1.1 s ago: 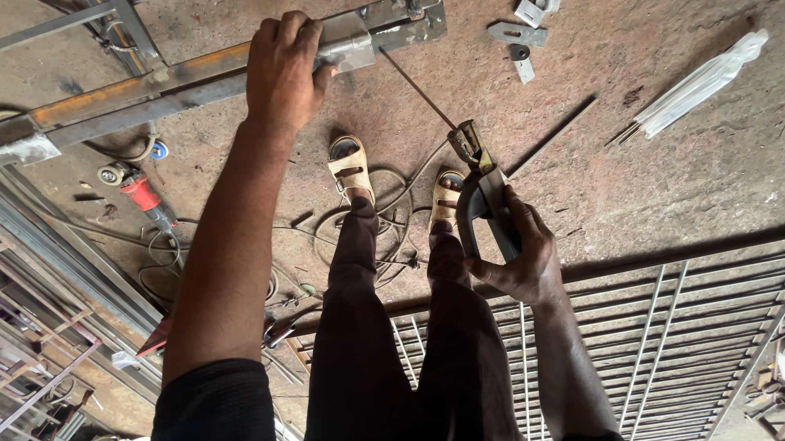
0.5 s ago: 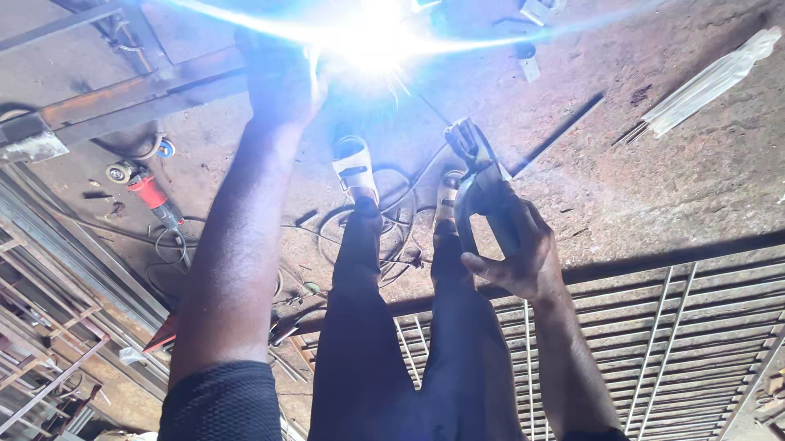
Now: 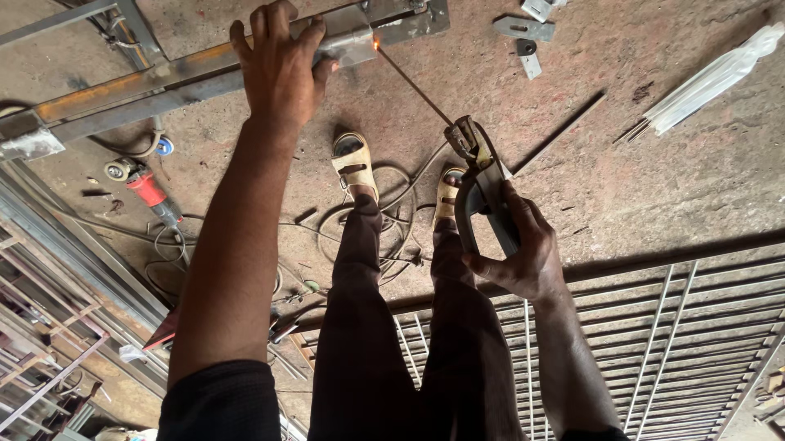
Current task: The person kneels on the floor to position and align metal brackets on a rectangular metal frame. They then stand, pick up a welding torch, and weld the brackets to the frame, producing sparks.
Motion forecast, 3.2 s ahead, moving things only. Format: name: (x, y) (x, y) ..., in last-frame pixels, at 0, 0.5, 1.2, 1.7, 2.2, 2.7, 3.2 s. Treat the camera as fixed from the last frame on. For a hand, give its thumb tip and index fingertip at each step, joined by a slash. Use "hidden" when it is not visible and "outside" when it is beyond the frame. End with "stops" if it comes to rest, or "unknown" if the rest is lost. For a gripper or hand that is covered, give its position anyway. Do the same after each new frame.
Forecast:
welding electrode holder with rod: (485, 180) (482, 175) (482, 181) (480, 180) (480, 178) (508, 176) (511, 177)
right hand: (462, 257)/(508, 181) (459, 252)/(499, 181) (458, 255)/(506, 185) (450, 260)/(488, 184) (450, 258)/(488, 187) (471, 251)/(508, 193) (485, 252)/(536, 183)

